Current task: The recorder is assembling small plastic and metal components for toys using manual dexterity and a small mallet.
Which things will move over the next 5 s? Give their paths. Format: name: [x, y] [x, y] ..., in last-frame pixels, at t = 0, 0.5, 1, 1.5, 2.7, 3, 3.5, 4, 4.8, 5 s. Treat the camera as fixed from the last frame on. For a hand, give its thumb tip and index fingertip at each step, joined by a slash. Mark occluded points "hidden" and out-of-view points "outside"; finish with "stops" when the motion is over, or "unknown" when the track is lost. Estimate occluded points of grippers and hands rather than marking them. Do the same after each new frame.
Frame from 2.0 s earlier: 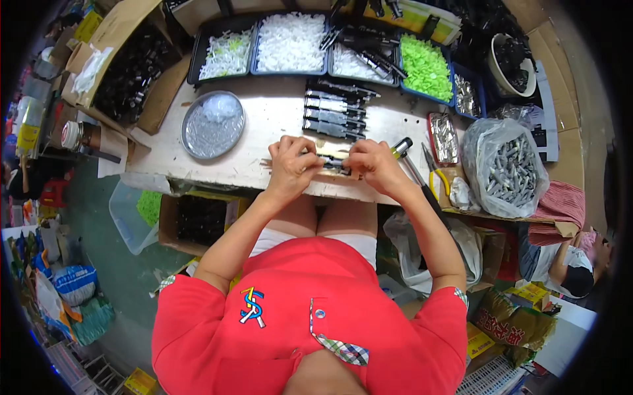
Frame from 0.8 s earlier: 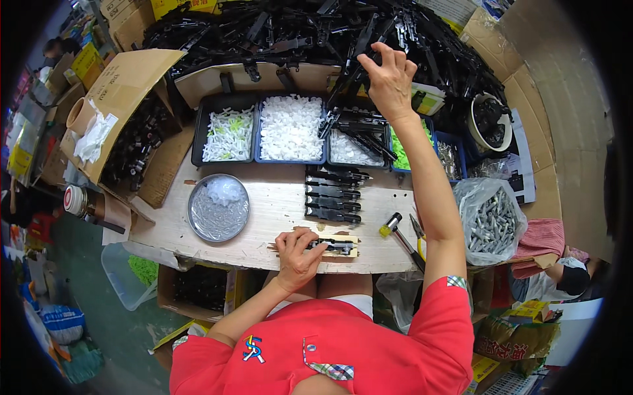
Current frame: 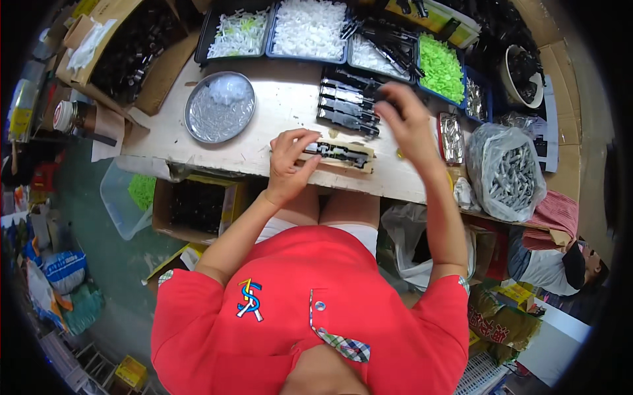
small yellow-headed mallet: [426, 180] [426, 180] [426, 180] [403, 184] [373, 179] [377, 161] [356, 150] [427, 179] stops
black plastic toy housing: [339, 154] [339, 154] [339, 154] [339, 154] [339, 154] [339, 154] [339, 154] [348, 150] [358, 81] [356, 84]
black plastic housing cover: [376, 93] [323, 150] [337, 156] [341, 157] [338, 155] [334, 156] [326, 149] [348, 147] [358, 80] [356, 83]
left hand: [316, 160]/[317, 138] [303, 159]/[301, 136] [308, 157]/[322, 138] [303, 158]/[333, 154] [306, 154]/[329, 122] [306, 154]/[323, 126] [324, 185]/[338, 166] [322, 148]/[334, 139] [340, 93]/[351, 88] [346, 95]/[353, 89]
right hand: [379, 105]/[385, 88] [320, 159]/[316, 142] [394, 153]/[403, 136] [393, 177]/[394, 168] [357, 167]/[359, 163] [360, 144]/[363, 145] [335, 135]/[338, 137] [418, 161]/[420, 154] [360, 26]/[362, 20] [355, 19]/[360, 17]

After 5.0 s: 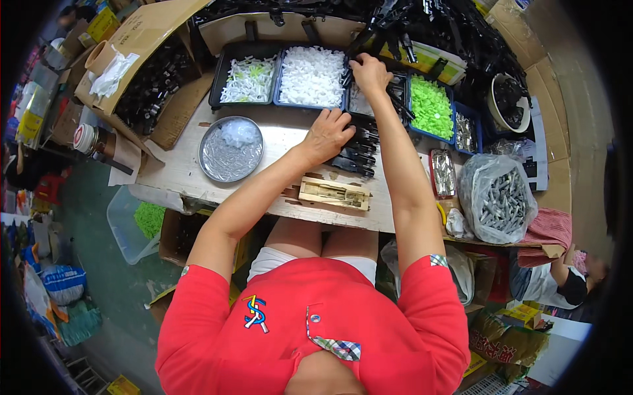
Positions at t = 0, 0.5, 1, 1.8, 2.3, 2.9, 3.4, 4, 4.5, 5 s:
black plastic toy housing: [350, 71] [364, 106] [347, 192] [336, 193] stops
small black and silver toy part: hidden hidden hidden hidden hidden [161, 116] [185, 148] [318, 185] [313, 184] [309, 185]
left hand: [345, 135]/[351, 129] [221, 108]/[221, 105] [174, 103]/[170, 100] [163, 112]/[160, 108] [160, 118]/[157, 109] [165, 127]/[162, 116] [182, 148]/[185, 143] [317, 187]/[314, 187] [313, 181]/[310, 179] [311, 98]/[306, 91]
right hand: [353, 63]/[358, 60] [362, 118]/[365, 105] [324, 202]/[324, 179] [362, 154]/[381, 137] [379, 120]/[388, 123] [370, 139]/[385, 127] [392, 154]/[398, 147] [379, 178]/[379, 177] [379, 180]/[379, 178] [445, 177]/[444, 176]

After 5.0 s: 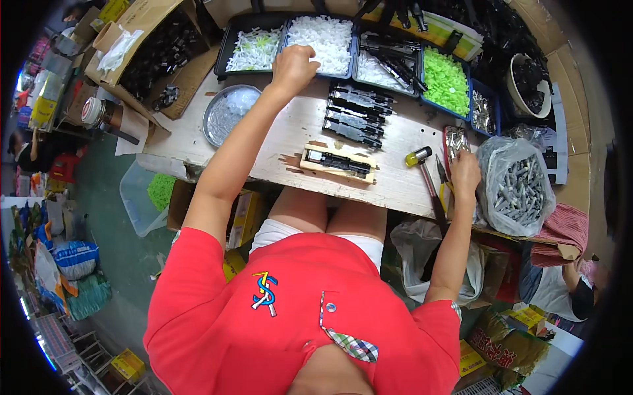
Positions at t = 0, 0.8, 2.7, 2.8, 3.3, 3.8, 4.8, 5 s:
small white plastic piece: hidden [316, 49] [328, 158] [329, 158] [327, 155] hidden hidden hidden
thin metal strip: hidden [460, 150] [334, 157] [333, 158] [330, 155] hidden hidden hidden
left hand: [318, 67]/[313, 60] [312, 51]/[313, 48] [326, 162]/[331, 151] [327, 163]/[332, 152] [319, 152]/[321, 142] [327, 157]/[323, 147] [364, 62]/[365, 63] [373, 61]/[370, 61]
right hand: [460, 156]/[459, 156] [465, 155]/[463, 148] [340, 160]/[340, 157] [338, 162]/[338, 158] [334, 155]/[335, 153] [369, 146]/[368, 141] [465, 152]/[463, 150] [467, 153]/[463, 150]

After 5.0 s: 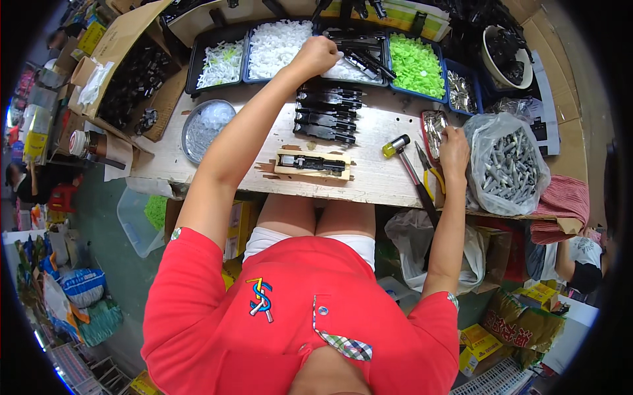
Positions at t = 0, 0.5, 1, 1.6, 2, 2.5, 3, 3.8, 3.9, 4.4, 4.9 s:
small white plastic piece: [338, 55] [337, 144] [309, 159] [300, 171] [304, 165] [309, 157] [306, 159] hidden hidden hidden hidden
thin metal strip: [444, 131] [339, 142] [311, 157] [304, 166] [308, 164] [313, 157] [310, 159] hidden hidden hidden hidden
small green plastic piece: hidden hidden hidden hidden hidden hidden hidden hidden hidden [400, 55] [337, 154]
thin metal strip: hidden hidden hidden hidden hidden hidden hidden hidden hidden [440, 136] [339, 150]
left hand: [338, 57]/[335, 57] [336, 150]/[341, 153] [308, 163]/[318, 154] [294, 170]/[297, 166] [299, 168]/[301, 164] [302, 159]/[305, 149] [308, 170]/[310, 155] [396, 64]/[396, 63] [395, 63]/[397, 63] [405, 53]/[405, 53] [331, 159]/[337, 150]
right hand: [449, 136]/[445, 134] [347, 144]/[344, 139] [320, 166]/[314, 158] [319, 167]/[307, 161] [317, 164]/[307, 156] [319, 161]/[319, 156] [318, 168]/[315, 161] [439, 134]/[442, 132] [438, 135]/[438, 134] [446, 143]/[442, 136] [363, 151]/[351, 145]

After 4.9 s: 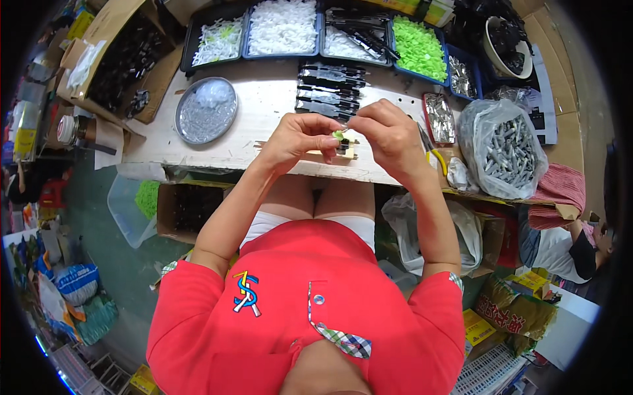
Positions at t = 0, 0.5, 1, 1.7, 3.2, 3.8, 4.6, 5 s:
small green plastic piece: [337, 135] [324, 149] [314, 142] [317, 137] hidden [307, 142] stops
thin metal strip: [345, 129] [330, 146] [319, 141] [323, 137] hidden hidden hidden hidden
thin white plastic pin: hidden hidden hidden hidden hidden hidden [209, 34] [197, 108]
left hand: [336, 139]/[342, 130] [325, 152]/[329, 145] [316, 145]/[314, 141] [298, 131]/[297, 129] [318, 150]/[320, 144] [243, 27]/[239, 26] [212, 38]/[212, 35] [199, 115]/[198, 109]
right hand: [370, 131]/[358, 124] [347, 148]/[340, 141] [325, 142]/[320, 135] [328, 139]/[329, 135] [508, 146]/[509, 142] [509, 149]/[512, 147] [499, 141]/[501, 139] [508, 137]/[512, 135]

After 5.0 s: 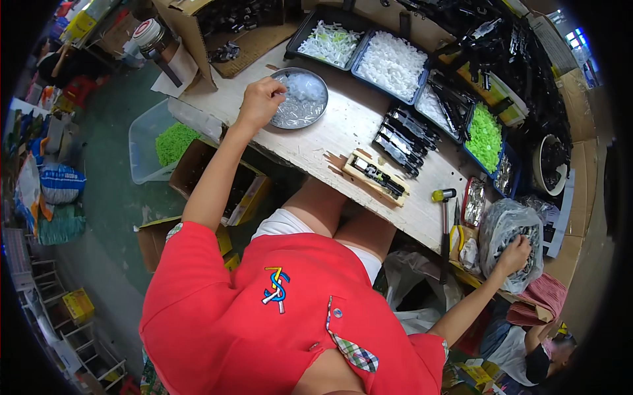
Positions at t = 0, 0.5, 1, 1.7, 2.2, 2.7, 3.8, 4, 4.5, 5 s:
gray plastic tube: hidden [525, 240] [441, 180] [388, 177] [390, 162] [384, 164] [390, 184] stops
thin white plastic pin: [284, 90] [286, 83] [281, 85] [341, 136] [357, 146] [365, 155] hidden hidden hidden hidden
small metal spring: hidden [290, 88] [312, 106] [351, 139] [364, 150] [371, 157] hidden hidden hidden hidden
left hand: [283, 98]/[285, 91] [287, 90]/[286, 87] [288, 94]/[287, 87] [337, 138]/[339, 132] [352, 150]/[355, 144] [360, 159]/[366, 153] [374, 180]/[377, 168] [373, 180]/[377, 168] unknown
right hand: [520, 237]/[524, 237] [526, 242]/[533, 237] [440, 187]/[445, 182] [390, 184]/[396, 176] [393, 172]/[399, 162] [388, 173]/[392, 165] [398, 190]/[399, 186] stops

